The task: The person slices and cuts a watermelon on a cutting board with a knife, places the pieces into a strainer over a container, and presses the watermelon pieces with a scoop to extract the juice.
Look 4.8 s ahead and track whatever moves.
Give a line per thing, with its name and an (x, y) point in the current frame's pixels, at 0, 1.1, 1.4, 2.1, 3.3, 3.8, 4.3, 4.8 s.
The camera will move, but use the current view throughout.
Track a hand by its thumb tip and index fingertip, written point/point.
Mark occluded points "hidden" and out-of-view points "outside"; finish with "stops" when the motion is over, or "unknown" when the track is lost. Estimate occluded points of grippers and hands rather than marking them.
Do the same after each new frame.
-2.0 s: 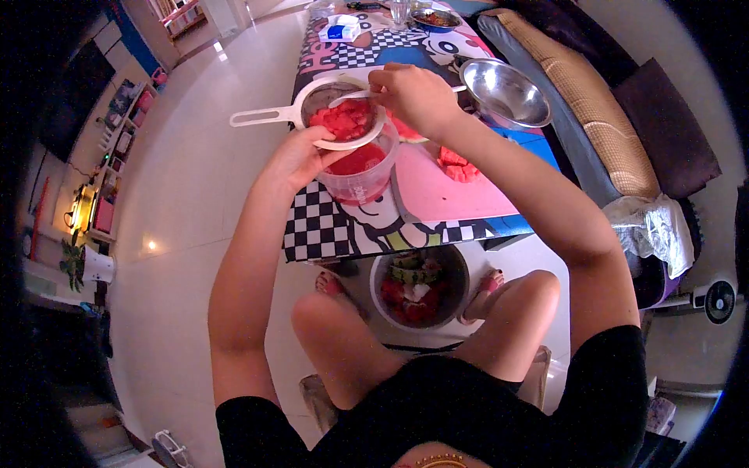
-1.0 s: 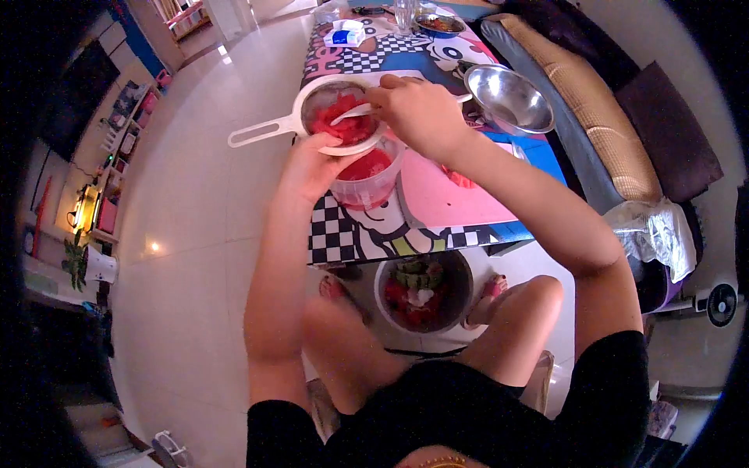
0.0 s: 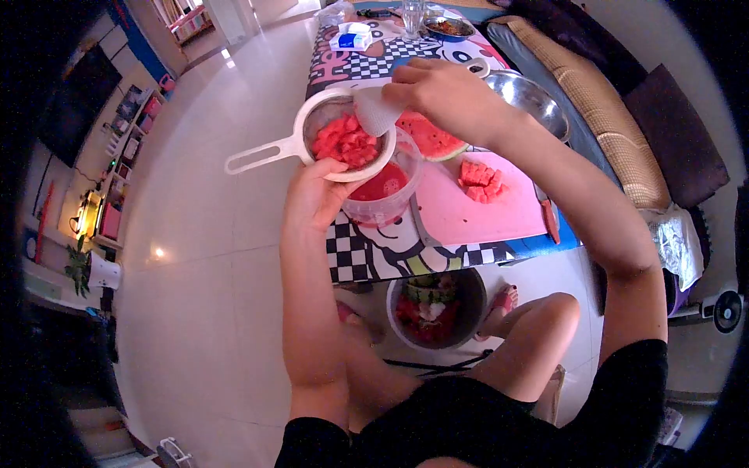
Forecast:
white plastic rice scoop: (391, 103) (386, 121) (384, 119) (383, 132) (382, 129) (405, 131) (398, 128) (387, 135)
left hand: (344, 163)/(345, 135) (320, 135)/(347, 124) stops
right hand: (412, 104)/(395, 92) (406, 126)/(400, 121) (403, 117)/(395, 111) (400, 133)/(394, 128) (396, 130)/(387, 120) (423, 133)/(413, 126) (416, 124)/(406, 120) (406, 134)/(398, 129)

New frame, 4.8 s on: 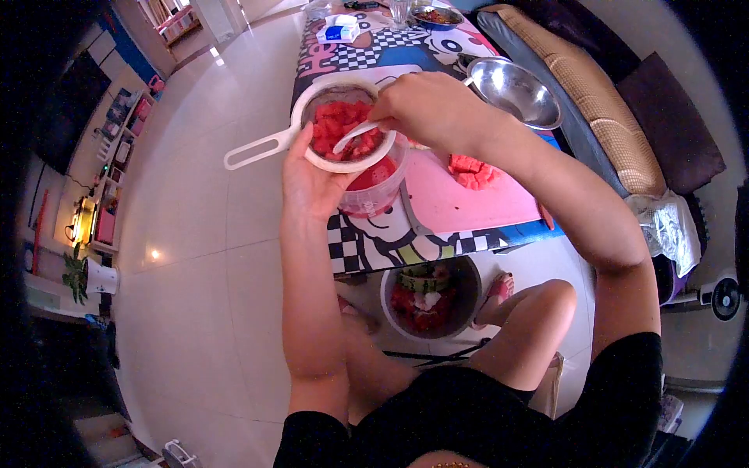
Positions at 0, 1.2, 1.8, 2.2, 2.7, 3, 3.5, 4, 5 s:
white plastic rice scoop: (372, 123) (368, 126) (375, 96) (382, 121) (378, 99) (376, 119) (378, 124) stops
left hand: (309, 122)/(336, 110) (313, 123)/(337, 112) (303, 120)/(331, 109) (317, 116)/(336, 112) (316, 116)/(333, 111) (325, 122)/(330, 119) (332, 121)/(328, 110) (338, 130)/(329, 126) (344, 123)/(336, 119)
right hand: (391, 122)/(383, 117) (384, 124)/(385, 124) (389, 96)/(384, 90) (382, 118)/(396, 116) (375, 88)/(392, 83) (377, 113)/(394, 98) (370, 126)/(366, 113) (375, 130)/(381, 118) (373, 127)/(383, 123)

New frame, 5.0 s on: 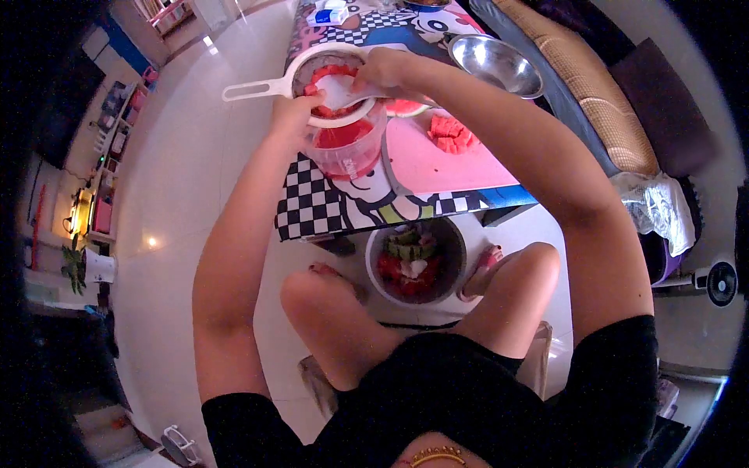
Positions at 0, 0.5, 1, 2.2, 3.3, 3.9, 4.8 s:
white plastic rice scoop: (359, 91) (349, 62) (346, 72) (365, 96) (359, 101) (366, 100) (345, 91)
left hand: (325, 90)/(319, 88) (306, 107)/(321, 98) (308, 106)/(315, 96) (318, 108)/(332, 98) (322, 93)/(315, 88) (325, 92)/(323, 95) (314, 84)/(324, 82)
right hand: (351, 92)/(361, 90) (365, 69)/(360, 50) (365, 84)/(360, 73) (358, 97)/(364, 101) (349, 102)/(356, 111) (354, 100)/(359, 107) (353, 107)/(338, 83)

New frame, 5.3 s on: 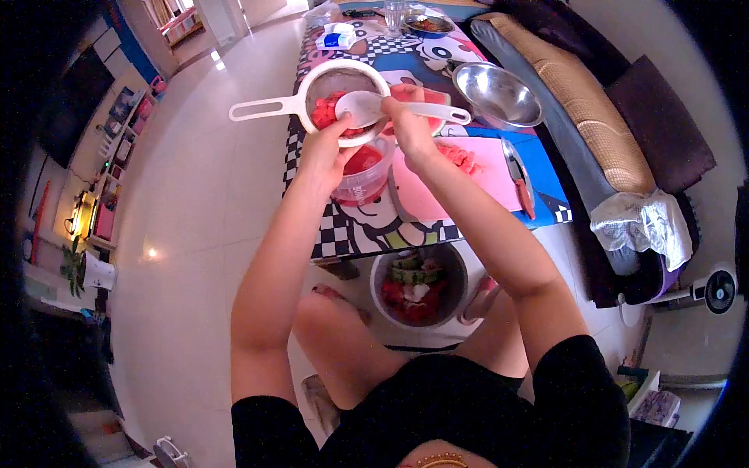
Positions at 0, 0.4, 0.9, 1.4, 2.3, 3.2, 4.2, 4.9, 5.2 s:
white mesh strainer: (344, 102) (354, 102) (344, 105) (348, 110) (337, 113) (338, 121) (339, 119) stops
white plastic rice scoop: (392, 108) (395, 101) (388, 100) (388, 100) (373, 102) (357, 90) (378, 68) (379, 106) (380, 106)
left hand: (348, 112)/(348, 110) (355, 112)/(350, 106) (344, 120)/(338, 114) (349, 122)/(341, 117) (311, 110)/(337, 113) (301, 106)/(334, 109) (310, 99)/(335, 105) (339, 121)/(337, 119) (342, 130)/(339, 121)
right hand: (383, 98)/(393, 89) (370, 105)/(370, 107) (365, 111)/(366, 110) (368, 112)/(374, 109) (348, 115)/(376, 88) (344, 102)/(334, 92) (360, 73)/(357, 71) (356, 120)/(358, 106) (359, 121)/(357, 108)

